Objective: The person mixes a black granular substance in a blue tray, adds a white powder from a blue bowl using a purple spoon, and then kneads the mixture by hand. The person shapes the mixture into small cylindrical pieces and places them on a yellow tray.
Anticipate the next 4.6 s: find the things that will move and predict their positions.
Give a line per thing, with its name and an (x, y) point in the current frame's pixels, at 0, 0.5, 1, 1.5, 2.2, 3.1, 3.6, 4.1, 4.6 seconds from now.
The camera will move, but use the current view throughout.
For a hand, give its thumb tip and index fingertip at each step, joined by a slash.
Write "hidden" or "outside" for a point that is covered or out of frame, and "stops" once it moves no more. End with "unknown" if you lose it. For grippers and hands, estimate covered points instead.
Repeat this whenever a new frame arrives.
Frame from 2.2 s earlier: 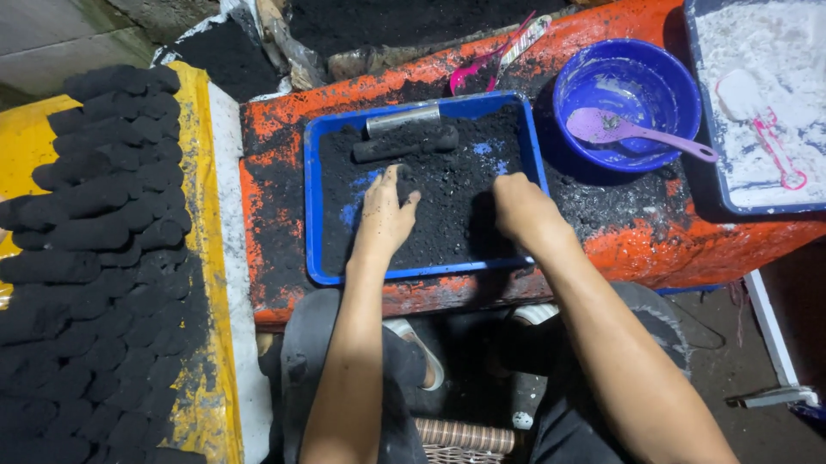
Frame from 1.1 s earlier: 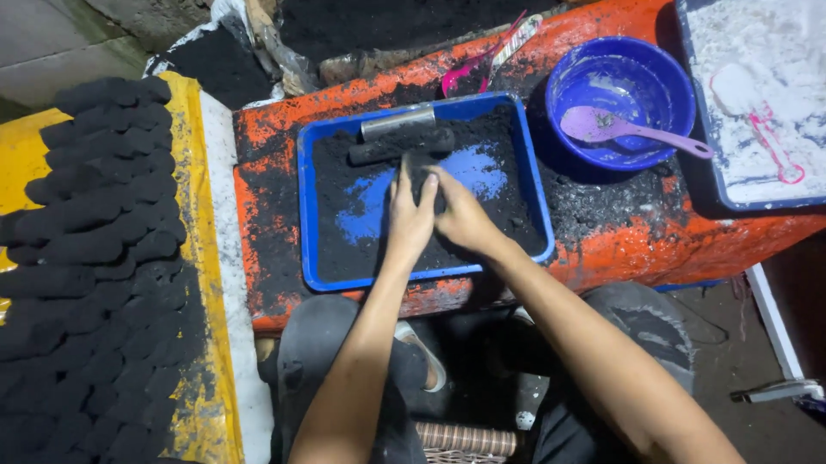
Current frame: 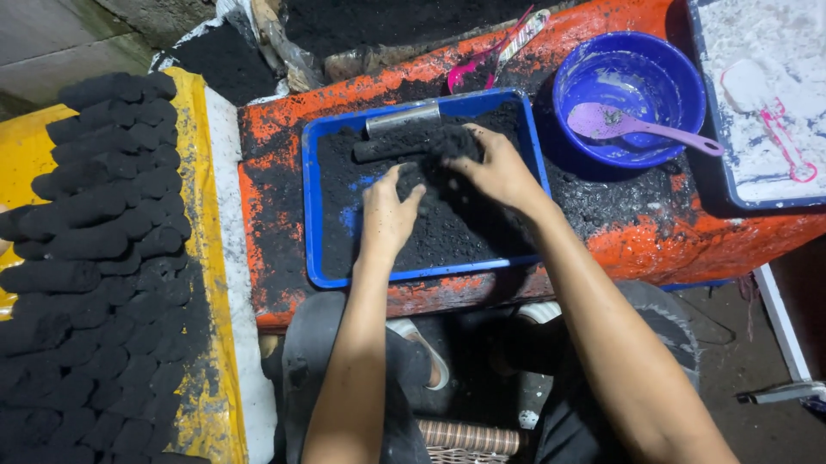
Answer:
black granular mixture: (436, 191) (439, 194) (440, 199) (439, 198) (439, 200) (439, 202) (421, 203) (429, 198) (434, 197)
left hand: (422, 185)/(411, 167) (428, 174)/(416, 188) (430, 180)/(419, 204) (425, 202)/(427, 183) (425, 190)/(411, 208) (401, 179)/(399, 180) (400, 186)/(383, 177) (409, 177)/(402, 185) (422, 193)/(418, 199)
right hand: (450, 160)/(445, 139) (450, 171)/(453, 168) (457, 169)/(464, 184) (456, 173)/(452, 175) (470, 167)/(471, 169) (472, 198)/(475, 172) (426, 226)/(412, 194) (454, 194)/(448, 196) (456, 174)/(465, 187)

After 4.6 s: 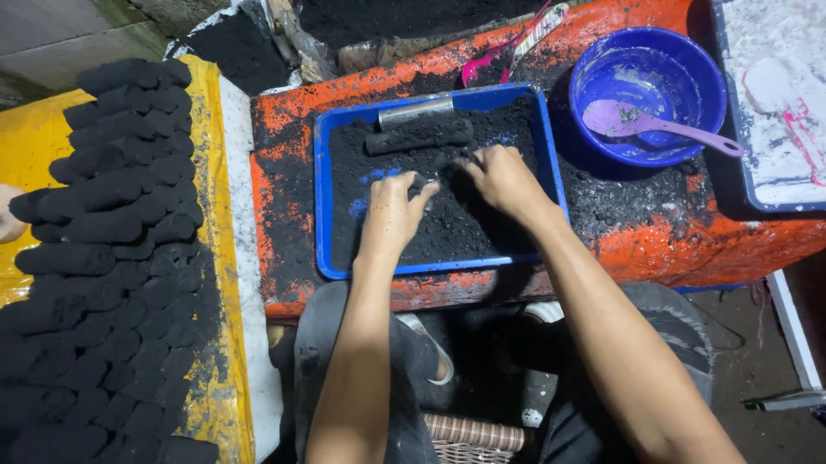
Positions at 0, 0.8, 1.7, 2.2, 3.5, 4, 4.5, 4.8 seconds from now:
black granular mixture: (445, 191) (468, 189) (442, 192) (450, 189) (454, 192) (442, 194) (449, 192) (452, 192)
left hand: (435, 186)/(429, 192) (463, 222)/(471, 182) (434, 178)/(437, 170) (437, 188)/(439, 167) (443, 198)/(429, 200) (432, 196)/(427, 195) (430, 182)/(417, 181) (428, 215)/(424, 193)
right hand: (468, 167)/(477, 181) (489, 161)/(493, 139) (455, 212)/(436, 188) (468, 163)/(471, 142) (484, 189)/(484, 168) (454, 231)/(436, 189) (468, 181)/(467, 163) (474, 179)/(470, 160)

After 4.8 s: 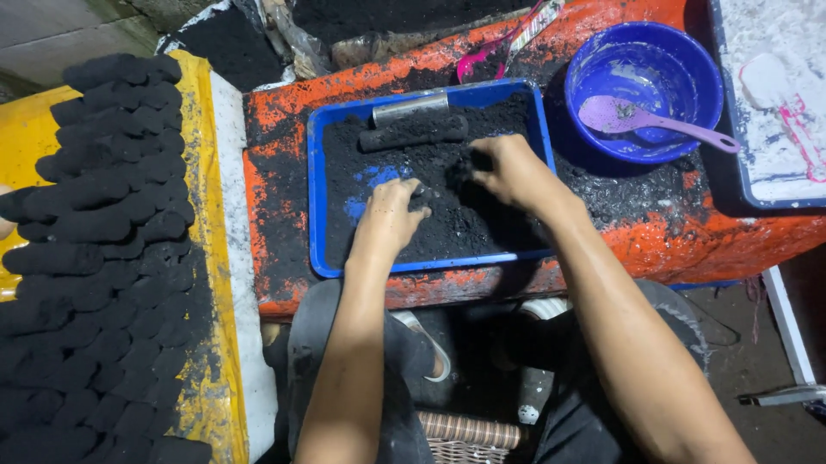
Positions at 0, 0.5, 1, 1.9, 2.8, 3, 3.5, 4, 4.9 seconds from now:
black granular mixture: (447, 188) (445, 188) (447, 195) (445, 191) (430, 191) (438, 187) (476, 182) (459, 189) (465, 188)
left hand: (422, 212)/(419, 190) (433, 184)/(416, 167) (435, 221)/(435, 181) (440, 183)/(424, 181) (403, 177)/(387, 161) (458, 227)/(386, 182) (462, 214)/(472, 173) (420, 207)/(414, 170) (463, 225)/(454, 172)
right hand: (469, 175)/(464, 156) (474, 192)/(469, 144) (463, 212)/(450, 189) (470, 180)/(470, 160) (447, 191)/(448, 185) (468, 164)/(467, 150) (490, 155)/(489, 124) (506, 226)/(499, 171) (487, 191)/(484, 169)

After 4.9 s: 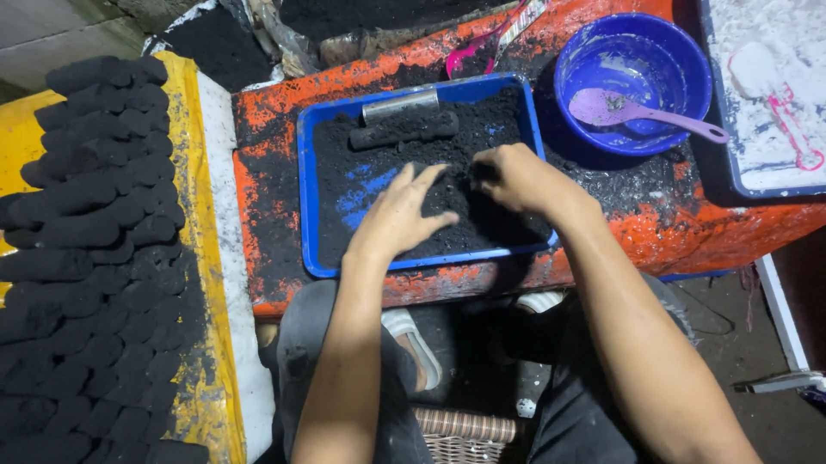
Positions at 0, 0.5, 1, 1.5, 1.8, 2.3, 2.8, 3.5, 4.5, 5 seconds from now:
black granular mixture: (454, 186) (448, 190) (440, 188) (444, 176) (439, 170) (441, 171) (440, 187) (433, 190) (450, 194) (437, 194)
left hand: (453, 223)/(443, 169) (438, 183)/(425, 177) (455, 227)/(391, 178) (464, 182)/(432, 150) (434, 152)/(424, 135) (443, 159)/(429, 149) (430, 160)/(419, 183) (426, 176)/(407, 164) (440, 226)/(405, 187) (416, 179)/(408, 173)
right hand: (476, 188)/(473, 166) (483, 178)/(488, 174) (483, 192)/(482, 151) (459, 199)/(439, 150) (448, 163)/(445, 135) (452, 165)/(450, 146) (459, 160)/(462, 170) (455, 227)/(467, 210) (494, 237)/(511, 176) (438, 210)/(457, 172)

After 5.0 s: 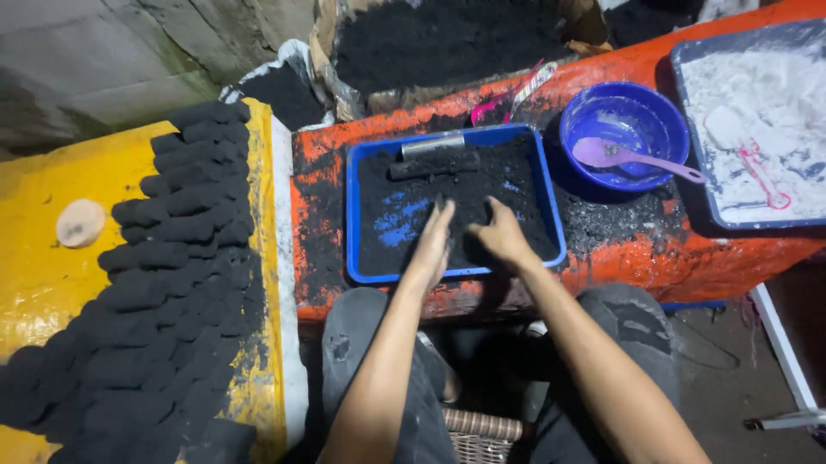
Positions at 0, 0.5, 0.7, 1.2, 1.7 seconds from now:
left hand: (452, 200)/(442, 198) (461, 250)/(438, 233) (472, 260)/(455, 234) (454, 220)/(448, 206) (460, 223)/(453, 194)
right hand: (464, 231)/(480, 200) (514, 246)/(530, 236) (488, 261)/(496, 245) (472, 228)/(474, 199) (480, 205)/(484, 198)

